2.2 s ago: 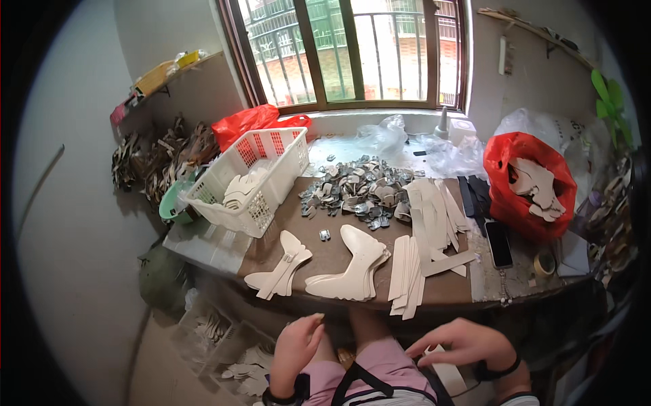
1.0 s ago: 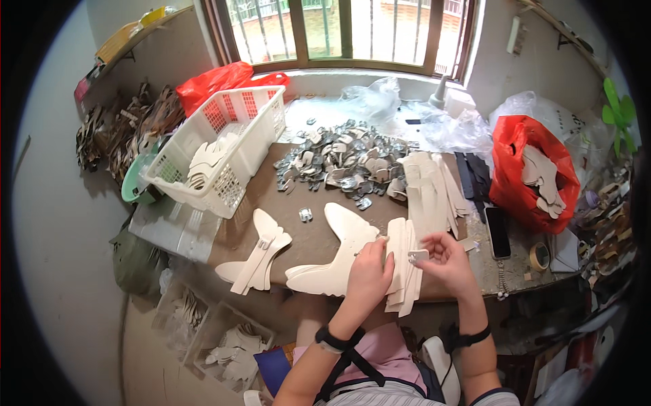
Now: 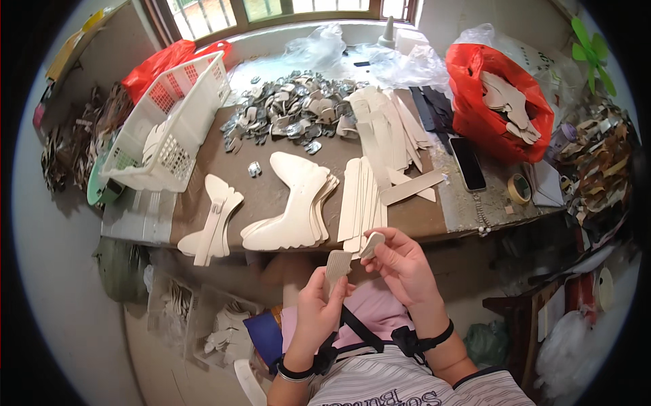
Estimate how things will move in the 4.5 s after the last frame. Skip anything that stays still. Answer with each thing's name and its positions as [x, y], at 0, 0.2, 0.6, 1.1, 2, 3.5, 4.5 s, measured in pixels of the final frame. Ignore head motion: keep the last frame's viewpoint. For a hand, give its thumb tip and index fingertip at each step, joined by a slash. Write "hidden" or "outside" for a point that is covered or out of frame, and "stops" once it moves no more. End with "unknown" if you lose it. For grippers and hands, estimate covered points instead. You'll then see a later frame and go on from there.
cream-covered metal buckle: [372, 244] [364, 219] [390, 172] [363, 230] [344, 299] [325, 321] [320, 320]
cream leather strap: [337, 274] [347, 315] [376, 305] [346, 284] [327, 295] [327, 313] [346, 295]
left hand: [346, 282]/[344, 274] [364, 311]/[356, 285] [407, 332]/[398, 292] [347, 301]/[348, 282] [326, 307]/[321, 295] [318, 322]/[320, 308] [326, 323]/[321, 313]
right hand: [381, 244]/[369, 229] [374, 224]/[361, 205] [378, 188]/[386, 164] [362, 234]/[358, 223] [344, 301]/[342, 295] [337, 320]/[338, 317] [331, 320]/[336, 312]

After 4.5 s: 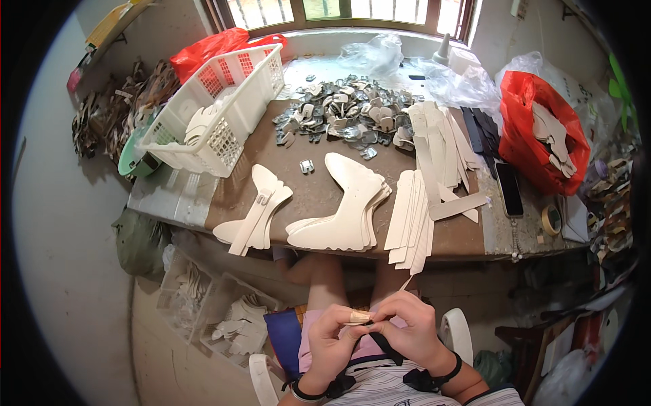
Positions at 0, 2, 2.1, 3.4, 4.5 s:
cream-covered metal buckle: [361, 324] [384, 302] [385, 300] [387, 324] [393, 324]
cream leather strap: [392, 301] [363, 344] [363, 344] [373, 340] hidden
cream leather shoe upper: [350, 207] [350, 207] [350, 207] [368, 295] [375, 312]
left hand: [367, 327]/[364, 317] [377, 316]/[372, 314] [379, 315]/[374, 313] [370, 320]/[369, 316] [379, 324]/[382, 318]
right hand: [372, 324]/[380, 317] [383, 314]/[384, 303] [384, 312]/[385, 302] [396, 321]/[399, 313] [393, 324]/[399, 304]

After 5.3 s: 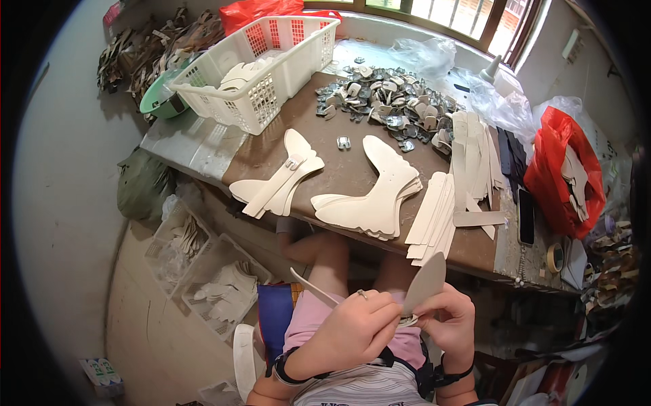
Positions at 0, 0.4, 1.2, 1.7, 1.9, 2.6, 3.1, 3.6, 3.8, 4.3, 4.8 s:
cream-covered metal buckle: [407, 322] [408, 324] hidden hidden hidden hidden hidden [284, 161] stops
cream leather shoe upper: [404, 308] [409, 318] [397, 329] [377, 329] [372, 329] [369, 333] [307, 221] [280, 173] stops
cream-covered metal buckle: hidden hidden hidden hidden hidden hidden hidden [405, 148] [411, 141] [459, 257] [451, 266]
cream leather strap: hidden hidden hidden hidden hidden hidden hidden hidden hidden [440, 202] [451, 225]
left hand: [393, 323]/[395, 316] [398, 333]/[403, 316] [380, 342]/[392, 324] [377, 368]/[381, 361] [370, 365]/[368, 366] [368, 365]/[371, 361] [301, 241]/[296, 236] [355, 204]/[349, 185] [434, 235]/[428, 217] [426, 223]/[423, 199] [445, 240]/[443, 223]
right hand: [411, 320]/[416, 307] [409, 329]/[416, 313] [408, 359]/[406, 346] [400, 378]/[402, 370] [396, 372]/[394, 362] [393, 371]/[396, 362] [412, 295]/[419, 267] [409, 156]/[405, 144] [413, 150]/[410, 139] [461, 262]/[462, 246] [454, 268]/[457, 262]

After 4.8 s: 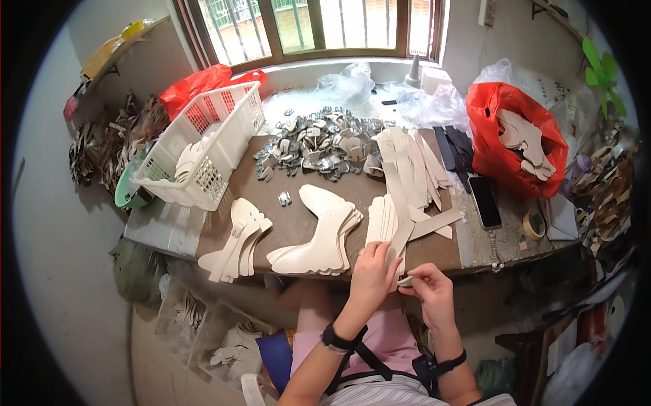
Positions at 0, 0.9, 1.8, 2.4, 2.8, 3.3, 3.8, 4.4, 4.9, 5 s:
cream-covered metal buckle: [406, 281] [391, 317] [374, 323] [358, 341] [348, 346] [348, 351] [344, 354] [340, 354] [347, 351] [349, 352]
cream leather strap: [398, 244] [378, 322] [360, 331] [351, 341] [351, 337] [371, 334] [375, 333] [372, 331] [361, 335] [364, 324]
left hand: [397, 259]/[390, 244] [372, 329]/[373, 315] [364, 338]/[362, 322] [348, 345]/[348, 339] [336, 345]/[340, 337] [339, 353]/[340, 345] [343, 359]/[340, 351] [340, 358]/[335, 350] [354, 356]/[345, 346] [355, 356]/[348, 346]
right hand: [411, 282]/[410, 276] [395, 318]/[396, 311] [377, 327]/[377, 316] [357, 343]/[357, 333] [362, 347]/[359, 339] [361, 350]/[364, 347] [363, 354]/[361, 350] [369, 354]/[357, 343] [359, 350]/[365, 337] [358, 352]/[364, 340]

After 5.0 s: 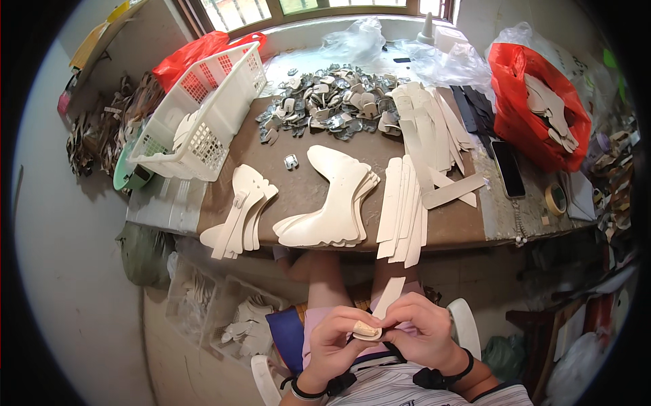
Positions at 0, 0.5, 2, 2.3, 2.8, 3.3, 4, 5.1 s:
cream-covered metal buckle: [368, 336] [369, 343] [405, 314] [417, 307] [395, 328] [405, 327] [400, 322] hidden
cream leather strap: [386, 302] [382, 307] [375, 326] [385, 305] [379, 342] hidden hidden hidden
cream leather shoe upper: [337, 201] [337, 201] [339, 197] [334, 198] [369, 291] [387, 318] [386, 315] [379, 341]
left hand: [375, 340]/[368, 329] [377, 342]/[370, 340] [346, 200]/[327, 187] [343, 211]/[333, 206] [372, 326]/[374, 315] [381, 335]/[387, 322] [375, 330]/[377, 324] [359, 360]/[368, 350]
right hand: [378, 335]/[386, 322] [380, 338]/[380, 337] [410, 312]/[409, 308] [416, 314]/[421, 303] [401, 325]/[405, 318] [403, 323]/[411, 313] [404, 322]/[402, 309] [388, 361]/[391, 352]

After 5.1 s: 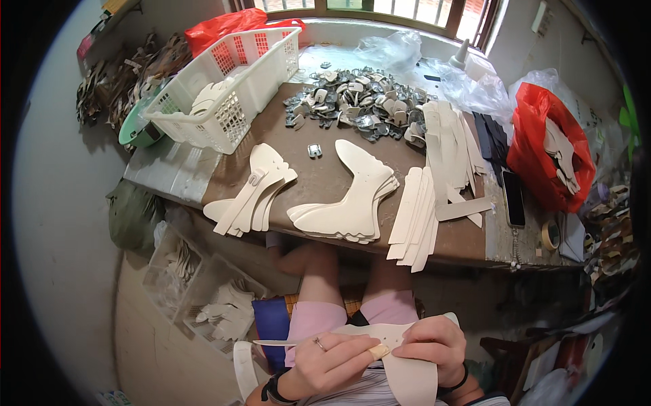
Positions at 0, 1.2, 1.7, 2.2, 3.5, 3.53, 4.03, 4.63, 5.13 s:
cream leather shoe upper: [390, 337] [370, 328] [379, 336] [368, 335] [317, 252] [285, 221] [252, 191] stops
cream-covered metal buckle: hidden hidden hidden hidden hidden hidden hidden [412, 158] [447, 267]
left hand: [364, 356]/[378, 345] [362, 349]/[375, 347] [362, 354]/[375, 342] [364, 374]/[364, 368] [303, 280]/[296, 276] [286, 253]/[279, 250] [308, 211]/[296, 190] [404, 242]/[401, 227] [406, 211]/[394, 194]
right hand: [394, 359]/[400, 349] [393, 360]/[393, 349] [391, 368]/[387, 364] [399, 369]/[387, 366] [389, 325]/[392, 304] [391, 318]/[394, 295] [347, 166]/[344, 156] [417, 166]/[412, 144] [446, 274]/[451, 258]

